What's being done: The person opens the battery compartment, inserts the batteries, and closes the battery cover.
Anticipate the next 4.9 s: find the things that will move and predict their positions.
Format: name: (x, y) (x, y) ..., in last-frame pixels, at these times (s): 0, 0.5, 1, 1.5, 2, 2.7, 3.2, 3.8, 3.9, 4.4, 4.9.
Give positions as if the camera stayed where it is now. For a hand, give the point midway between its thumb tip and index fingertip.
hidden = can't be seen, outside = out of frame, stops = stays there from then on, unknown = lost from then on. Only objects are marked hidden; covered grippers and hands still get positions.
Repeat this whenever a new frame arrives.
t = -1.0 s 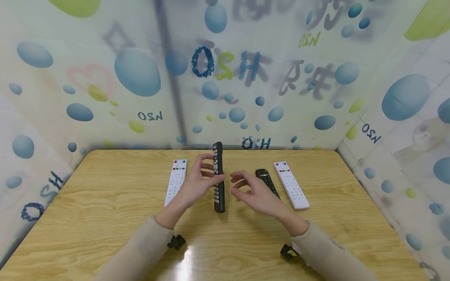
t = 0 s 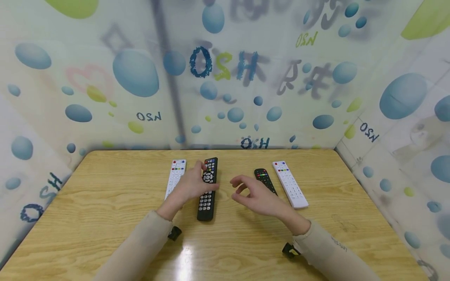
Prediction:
white remote control: (174, 182) (174, 182) (174, 182) (174, 182) (174, 182) (179, 187) (179, 183) (188, 177) (189, 177) (201, 178) (214, 177)
left hand: (209, 177) (203, 178) (202, 177) (192, 174) (181, 176) (176, 179) (176, 174) (185, 162) (187, 161) (197, 163) (204, 163)

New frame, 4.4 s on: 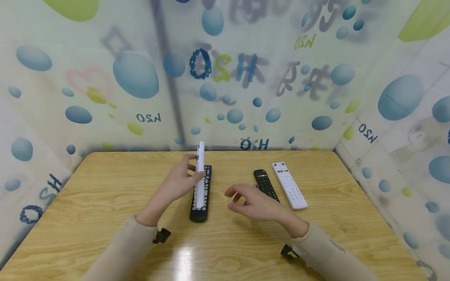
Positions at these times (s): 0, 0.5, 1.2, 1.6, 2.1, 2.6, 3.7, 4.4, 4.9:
white remote control: (200, 175) (211, 174) (212, 174) (214, 174) (215, 174) (214, 175) (215, 177) (214, 177) (206, 174)
white battery cover: hidden hidden hidden (222, 192) (225, 192) (226, 193) (230, 193) (230, 188) (234, 185)
left hand: (197, 164) (204, 164) (205, 164) (205, 164) (206, 163) (203, 161) (205, 163) (205, 164) (199, 162)
right hand: (223, 200) (219, 196) (214, 189) (216, 189) (218, 190) (218, 191) (220, 191) (221, 188) (227, 186)

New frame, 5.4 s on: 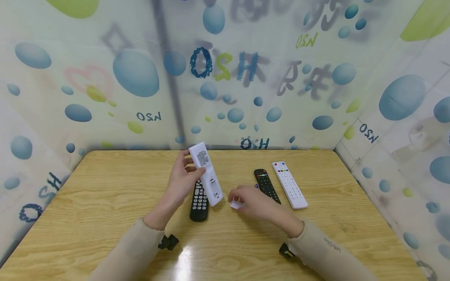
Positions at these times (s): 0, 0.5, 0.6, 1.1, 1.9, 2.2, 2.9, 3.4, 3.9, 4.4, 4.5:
white remote control: (206, 174) (206, 173) (206, 174) (206, 174) (208, 174) (208, 175) (209, 176) (211, 176) (214, 177) stops
blue battery: hidden hidden hidden hidden (255, 191) (253, 192) (250, 194) (243, 186) (238, 186) (234, 184) (234, 184)
left hand: (196, 160) (196, 159) (196, 160) (196, 160) (199, 161) (199, 161) (200, 162) (201, 161) (204, 162) stops
right hand: (228, 207) (231, 214) (231, 214) (236, 199) (251, 194) (251, 196) (247, 197) (237, 189) (230, 189) (228, 185) (228, 184)

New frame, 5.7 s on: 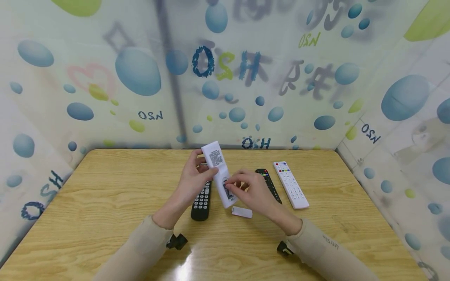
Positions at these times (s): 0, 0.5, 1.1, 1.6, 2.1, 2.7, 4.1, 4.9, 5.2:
right hand: (222, 186) (223, 185) (225, 176) (224, 176) (224, 180) (241, 176) (255, 193) (245, 196) (242, 194)

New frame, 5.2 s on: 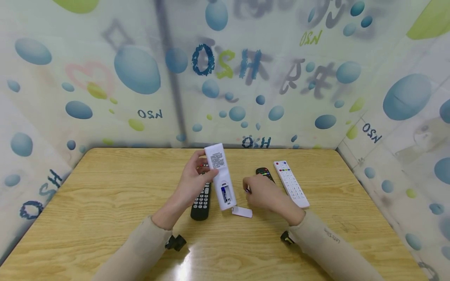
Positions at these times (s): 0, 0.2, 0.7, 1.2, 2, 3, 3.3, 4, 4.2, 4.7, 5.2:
blue battery: (248, 190) (246, 186) (242, 186) (238, 180) (233, 187) (228, 185) (228, 185) (229, 186) stops
left hand: (211, 161) (211, 161) (212, 161) (210, 160) (208, 160) (202, 157) (202, 157) (203, 155) (203, 155) (206, 156) (207, 157)
right hand: (243, 193) (240, 191) (236, 189) (232, 182) (228, 188) (225, 190) (227, 191) (228, 183) stops

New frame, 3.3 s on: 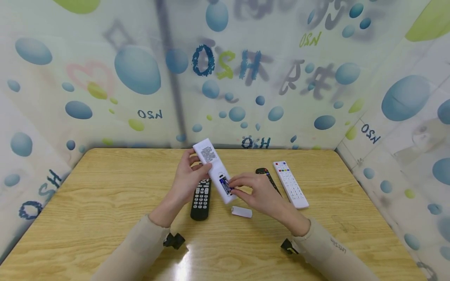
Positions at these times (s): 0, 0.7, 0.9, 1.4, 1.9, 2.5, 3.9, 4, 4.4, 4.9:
white battery cover: (242, 212) (242, 212) (242, 212) (242, 212) (242, 212) (242, 212) (237, 211) (237, 210) (239, 210) (235, 205)
right hand: (227, 191) (228, 184) (227, 184) (227, 182) (226, 181) (230, 199) (230, 210) (229, 209) (229, 206) (228, 202)

